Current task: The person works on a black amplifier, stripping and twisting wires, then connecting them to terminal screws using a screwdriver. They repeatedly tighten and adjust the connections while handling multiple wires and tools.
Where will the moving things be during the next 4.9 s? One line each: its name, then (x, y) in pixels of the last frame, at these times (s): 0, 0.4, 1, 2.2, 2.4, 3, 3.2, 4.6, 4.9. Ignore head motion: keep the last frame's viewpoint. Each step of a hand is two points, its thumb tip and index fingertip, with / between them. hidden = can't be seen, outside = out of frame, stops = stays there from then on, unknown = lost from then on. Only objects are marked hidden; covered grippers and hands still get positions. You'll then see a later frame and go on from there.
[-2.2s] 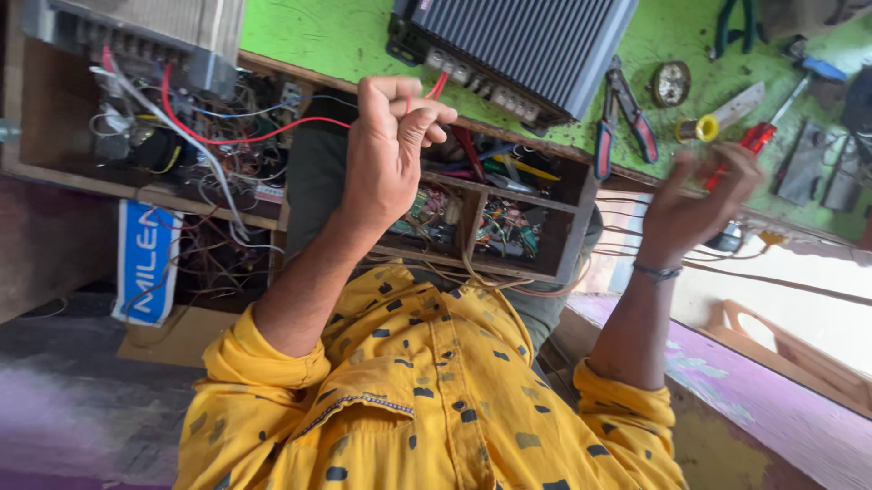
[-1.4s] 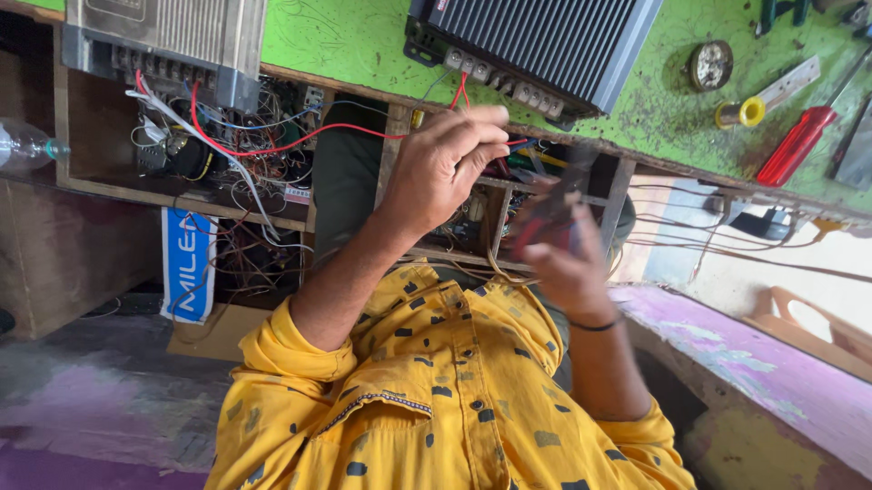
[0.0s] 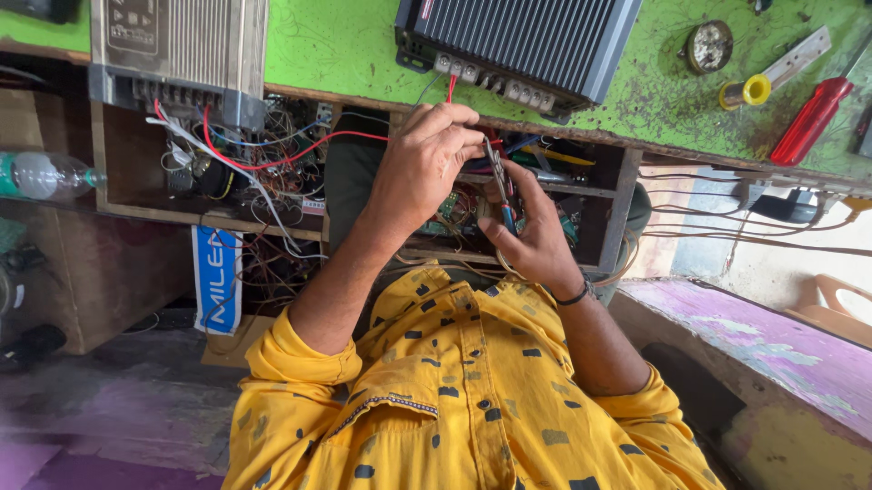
red and blue handled wire stripper: (504, 193) (503, 179) (494, 161) (654, 81) stops
red wire: (311, 147) (303, 149) (297, 152) (295, 157) stops
left hand: (477, 152)/(476, 137) (486, 134)/(479, 125) (480, 117)/(473, 114) (463, 129)/(467, 113) (474, 135)/(488, 122) (480, 144)/(473, 133) (486, 146)/(491, 128) (464, 138)/(461, 121) (450, 121)/(435, 123)
right hand: (485, 222)/(498, 165) (481, 201)/(489, 178) (492, 188)/(493, 181) (633, 82)/(684, 54) (495, 161)/(524, 112) (499, 146)/(504, 141) (502, 137)/(505, 133) (480, 119)/(487, 128) (774, 110)/(777, 120)

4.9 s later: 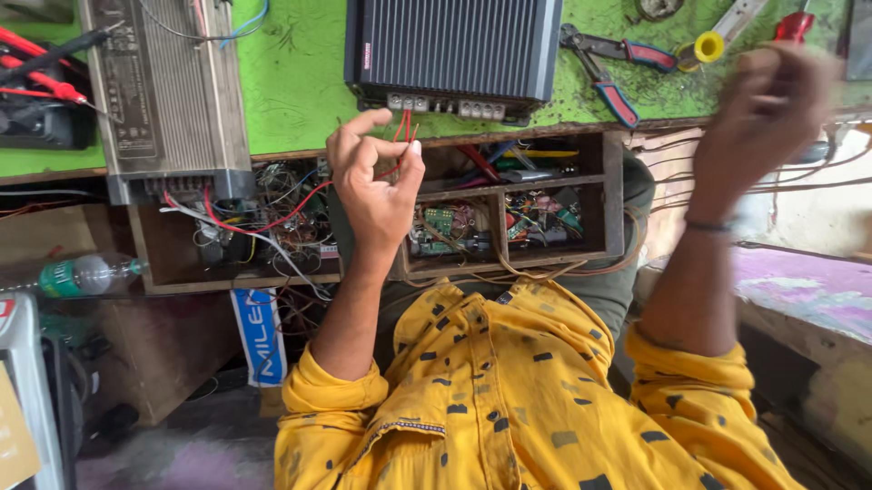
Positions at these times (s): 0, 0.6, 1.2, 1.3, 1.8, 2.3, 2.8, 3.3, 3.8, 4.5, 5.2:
red screwdriver: (793, 27) (662, 5) outside outside outside outside outside (446, 7) outside outside outside
red wire: (290, 215) (314, 196) (360, 140) (360, 141) (362, 134) (362, 132) (361, 134) stops
left hand: (417, 148)/(403, 154) (431, 121)/(413, 131) (439, 98)/(422, 117) (440, 98)/(421, 117) (437, 88)/(427, 100) (436, 80)/(432, 94) (433, 84)/(428, 93) (440, 86)/(426, 80) stops
right hand: (734, 59)/(742, 68) (860, 3)/outside outside outside outside outside outside outside outside outside outside

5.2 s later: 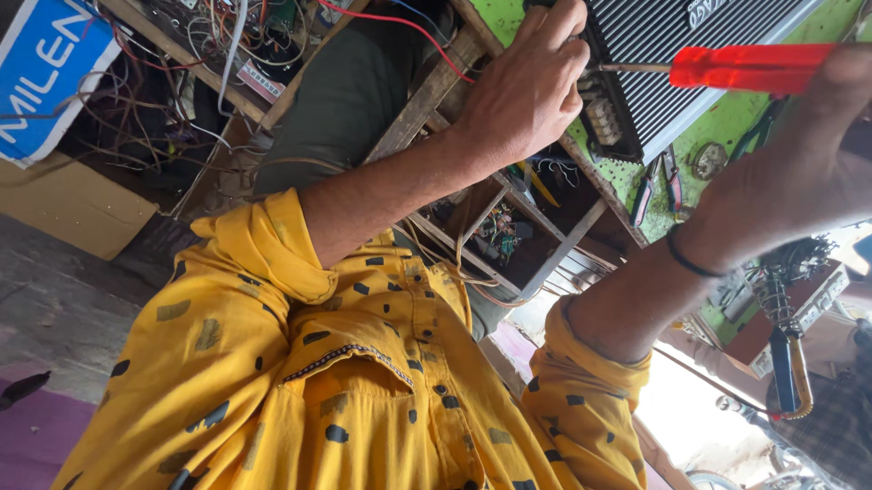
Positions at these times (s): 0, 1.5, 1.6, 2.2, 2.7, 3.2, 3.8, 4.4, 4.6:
black amplifier: (670, 38) (670, 38) (670, 38) (733, 67) (679, 47) (685, 24) (634, 81) (660, 72) (646, 80)
red screwdriver: (729, 68) (701, 74) (704, 78) (721, 282) (688, 241) stops
red wire: (409, 23) (350, 26) (350, 26) (409, 19) stops
brown speaker wire: (443, 260) (443, 260) (443, 260) (443, 260) (443, 260) (443, 260) (443, 260) (443, 260) (333, 182)
left hand: (570, 81)/(565, 69) (550, 98)/(545, 90) (549, 97)/(546, 88) (575, 135)/(593, 72) (555, 141)/(592, 86) (551, 146)/(595, 71) (499, 180)/(571, 109) (445, 195)/(445, 186) (337, 153)/(321, 147)
right hand: (853, 73)/(825, 69) (800, 63)/(809, 109) (790, 59)/(811, 97) (697, 284)/(701, 295) (664, 171)/(700, 166) (686, 112)/(702, 102) (650, 164)/(683, 170) (676, 179)/(703, 184) (679, 187)/(702, 199)

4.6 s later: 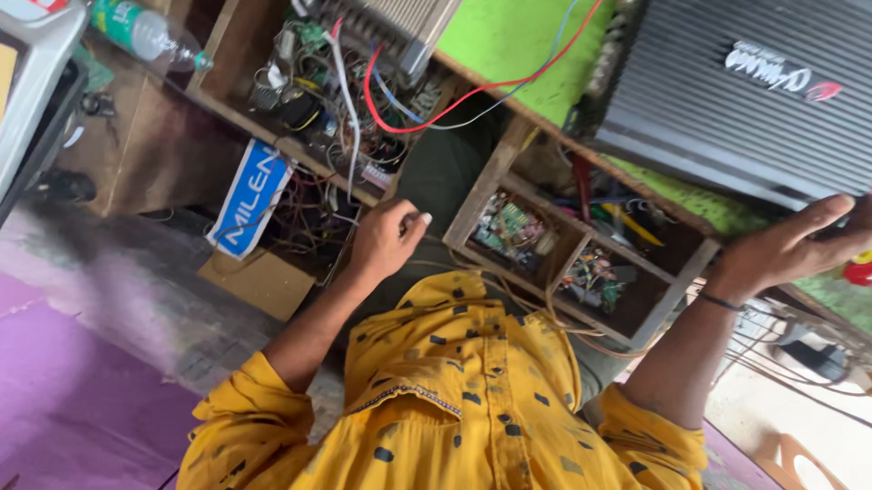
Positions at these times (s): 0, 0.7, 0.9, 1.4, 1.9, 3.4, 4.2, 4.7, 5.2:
black amplifier: (756, 88) hidden hidden hidden hidden (720, 217) (703, 185) (687, 175) (678, 135)
brown speaker wire: (429, 245) (445, 312) (428, 289) (489, 309) (579, 386) (534, 321) (467, 250) (420, 200) (426, 206)
left hand: (428, 220)/(415, 217) (410, 313)/(396, 303) (413, 276)/(406, 263) (424, 307)/(419, 292) (560, 393)/(551, 381) (505, 368)/(520, 316) unknown
right hand: (840, 202)/outside (477, 345)/(501, 310) (459, 348)/(471, 323) (566, 371)/(580, 367) outside (552, 340)/(555, 333) (715, 201)/(804, 208) (677, 184)/(746, 180) (693, 138)/(777, 141)

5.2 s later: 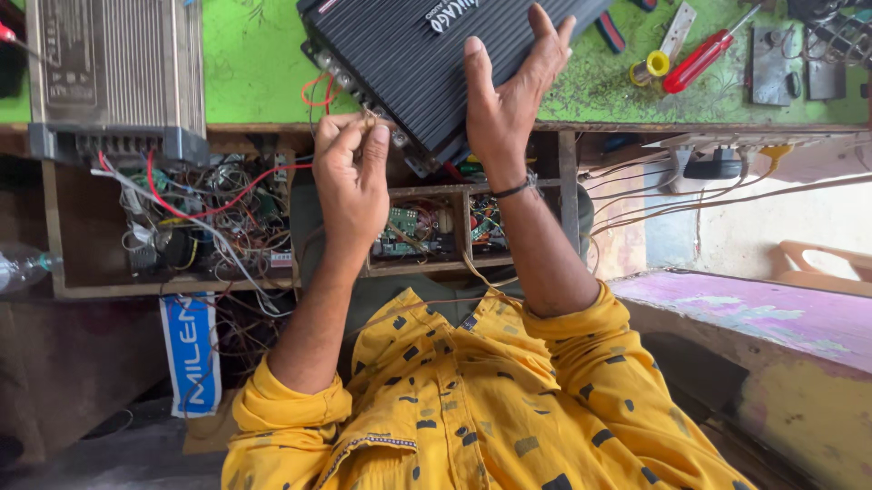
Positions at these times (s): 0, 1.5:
black amplifier: (443, 48) (475, 71)
red screwdriver: (703, 57) (666, 36)
left hand: (384, 126)/(388, 124) (424, 131)/(419, 143)
right hand: (476, 47)/(538, 7) (718, 23)/(693, 2)

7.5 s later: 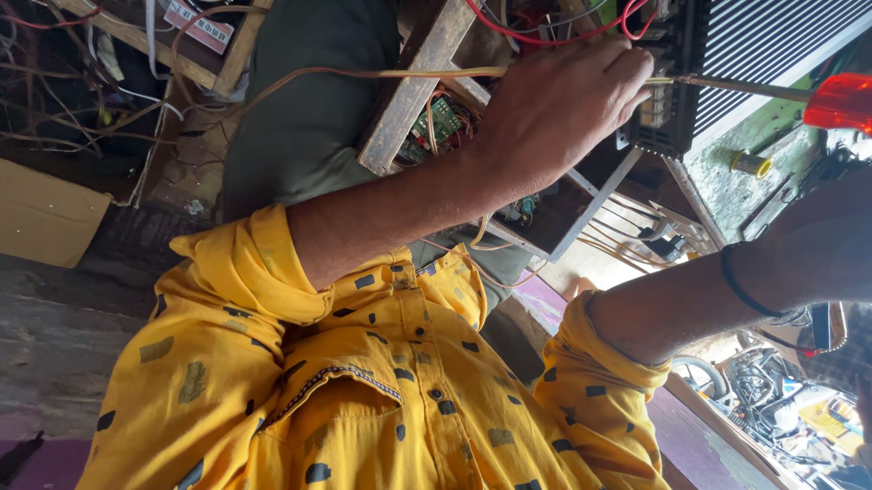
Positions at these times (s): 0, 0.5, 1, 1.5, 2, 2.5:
red screwdriver: hidden hidden hidden (798, 132) (744, 100) (781, 112)
brown speaker wire: (395, 73) (396, 74) (405, 77) (435, 91) stops
left hand: (642, 104)/(631, 76) (636, 102)/(631, 77) (638, 97)/(622, 85) (616, 102)/(617, 85) (605, 99)/(607, 85) (605, 103)/(608, 85)

